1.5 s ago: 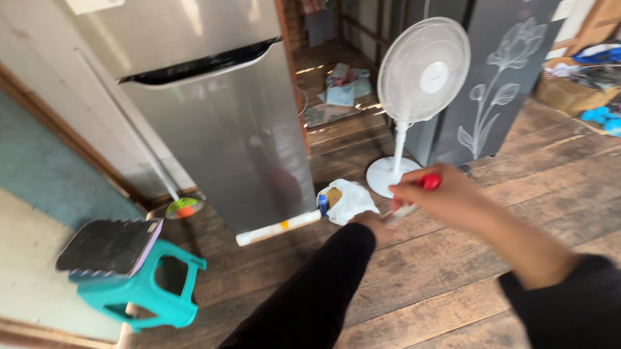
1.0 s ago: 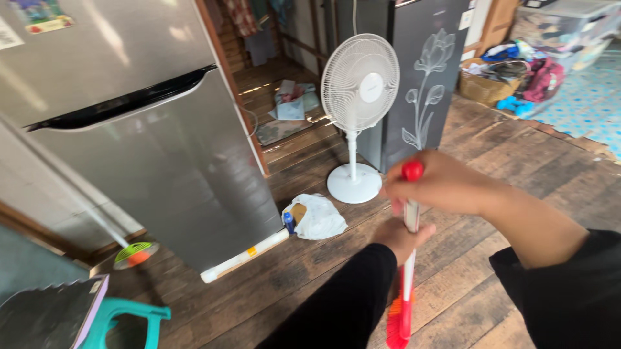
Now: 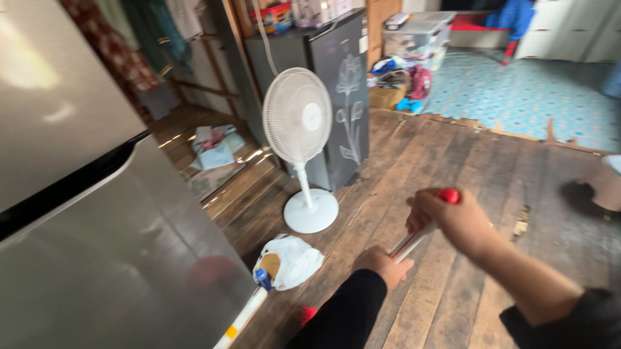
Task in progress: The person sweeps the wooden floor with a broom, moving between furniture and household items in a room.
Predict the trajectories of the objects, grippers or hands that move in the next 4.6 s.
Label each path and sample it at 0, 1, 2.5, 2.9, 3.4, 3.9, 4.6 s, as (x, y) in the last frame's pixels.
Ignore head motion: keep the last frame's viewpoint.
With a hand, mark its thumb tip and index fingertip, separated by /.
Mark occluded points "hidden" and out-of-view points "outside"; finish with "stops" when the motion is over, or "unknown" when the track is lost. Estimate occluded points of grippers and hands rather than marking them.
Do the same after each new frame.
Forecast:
broom with white handle and red head: (393, 257) (616, 250) outside outside outside outside outside
left hand: (411, 262)/(398, 273) outside/(612, 259) outside outside outside outside outside
right hand: (414, 199)/(421, 217) outside outside outside outside outside outside

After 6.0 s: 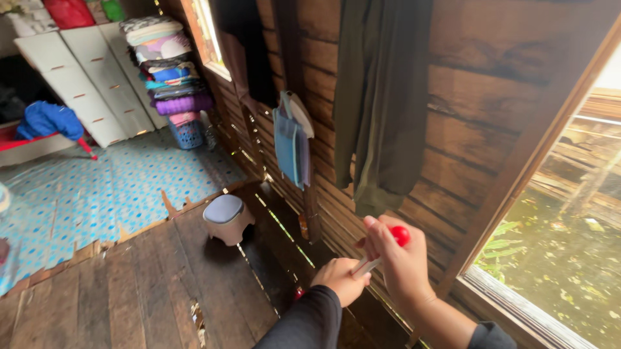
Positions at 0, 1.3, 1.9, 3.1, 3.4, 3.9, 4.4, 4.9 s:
broom with white handle and red head: (357, 271) (252, 223) (240, 190) (251, 164) (226, 167) (193, 136) (176, 163) (153, 155)
left hand: (368, 273)/(364, 281) (273, 233)/(272, 234) (261, 195)/(266, 195) (263, 177)/(265, 183) (240, 182)/(240, 185) (213, 144)/(215, 151) (197, 172)/(201, 175) (177, 170)/(179, 173)
right hand: (371, 220)/(379, 248) (238, 177)/(243, 197) (238, 129)/(246, 153) (235, 120)/(240, 134) (217, 123)/(223, 137) (162, 85)/(168, 97) (145, 127)/(146, 132) (120, 114)/(126, 123)

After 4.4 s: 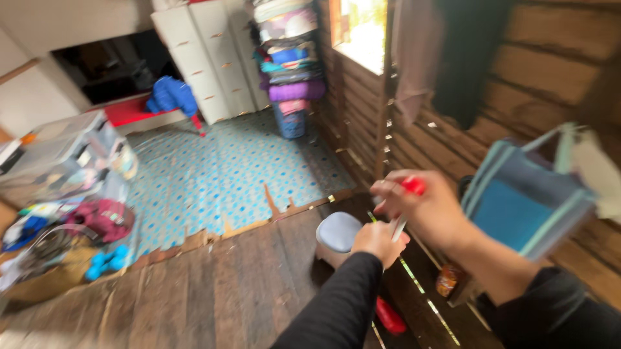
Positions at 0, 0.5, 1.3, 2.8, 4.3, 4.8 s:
broom with white handle and red head: (396, 236) (357, 215) (352, 166) (315, 200) (259, 232) (275, 234)
left hand: (403, 237)/(404, 240) (368, 226)/(366, 227) (357, 169)/(359, 169) (319, 203)/(319, 210) (284, 241)/(277, 240) (298, 224)/(301, 234)
right hand: (383, 187)/(378, 192) (343, 157)/(352, 175) (332, 107)/(339, 120) (305, 158)/(314, 171) (233, 185)/(239, 201) (252, 165)/(255, 176)

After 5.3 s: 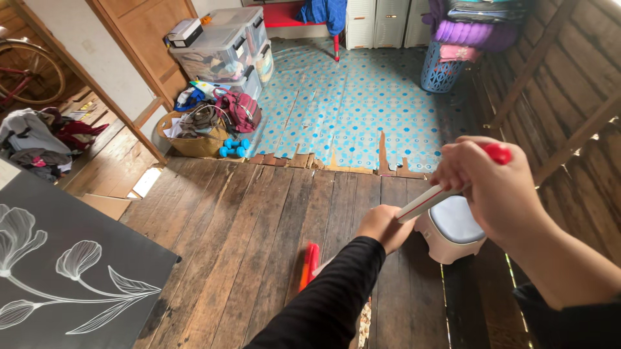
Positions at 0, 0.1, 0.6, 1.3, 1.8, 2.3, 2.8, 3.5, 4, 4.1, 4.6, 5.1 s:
broom with white handle and red head: (400, 216) (401, 214) (444, 208) (406, 209) (443, 190) (369, 188) (405, 204) (416, 125) (398, 167) (399, 165) (413, 185) (443, 174)
left hand: (417, 214)/(408, 225) (418, 216)/(410, 223) (458, 204)/(451, 216) (419, 214)/(412, 225) (458, 196)/(440, 207) (388, 198)/(377, 193) (414, 221)/(403, 222) (440, 127)/(419, 136) (399, 157)/(388, 160) (399, 155)/(386, 157) (398, 168)/(396, 186) (428, 156)/(421, 170)
right hand: (450, 149)/(456, 169) (446, 153)/(450, 175) (492, 118)/(486, 136) (423, 143)/(433, 172) (495, 87)/(476, 99) (372, 169)/(372, 178) (399, 140)/(406, 163) (429, 43)/(421, 61) (400, 159)/(399, 157) (406, 150)/(403, 150) (412, 145)/(429, 153) (448, 108)/(466, 126)

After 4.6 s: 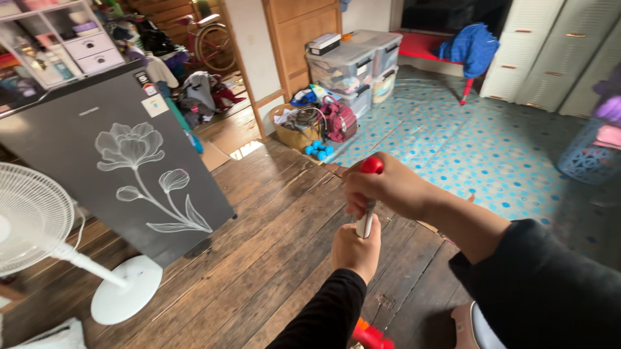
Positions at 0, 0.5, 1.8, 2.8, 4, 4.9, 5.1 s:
broom with white handle and red head: (364, 231) (384, 231) (413, 218) (304, 181) (308, 157) (258, 197) (283, 178)
left hand: (374, 214)/(372, 232) (396, 213)/(392, 226) (421, 213)/(410, 220) (327, 181)/(325, 190) (334, 163)/(332, 169) (288, 198)/(277, 201) (315, 175)/(308, 180)
right hand: (349, 187)/(365, 202) (379, 167)/(391, 189) (436, 137)/(445, 165) (278, 148)/(287, 160) (282, 121)/(294, 135) (290, 161)/(286, 169) (309, 129)/(310, 141)

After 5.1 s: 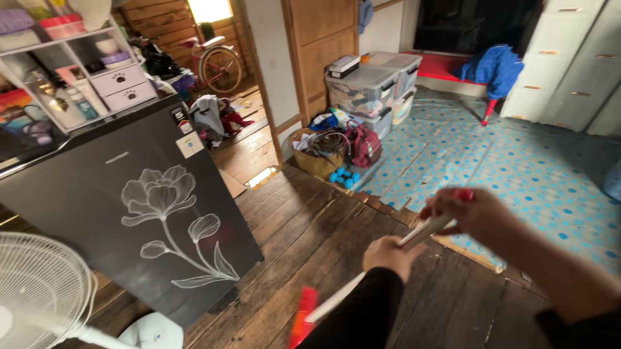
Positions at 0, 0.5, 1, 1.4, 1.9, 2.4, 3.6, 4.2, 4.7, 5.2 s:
broom with white handle and red head: (388, 254) (447, 243) (427, 233) (415, 265) (551, 209) (456, 175) (373, 145) (300, 211) (391, 172) (404, 164)
left hand: (427, 248)/(409, 250) (468, 237)/(454, 237) (450, 228)/(430, 238) (445, 256)/(431, 261) (550, 207)/(540, 216) (462, 173)/(452, 181) (394, 155)/(382, 161) (338, 213)/(324, 212) (412, 182)/(403, 191) (426, 171)/(414, 186)
right hand: (436, 198)/(434, 212) (423, 212)/(433, 219) (488, 170)/(485, 187) (481, 220)/(471, 229) (575, 158)/(580, 172) (493, 100)/(497, 110) (374, 79)/(372, 86) (341, 170)/(336, 180) (385, 123)/(386, 137) (403, 107)/(409, 123)

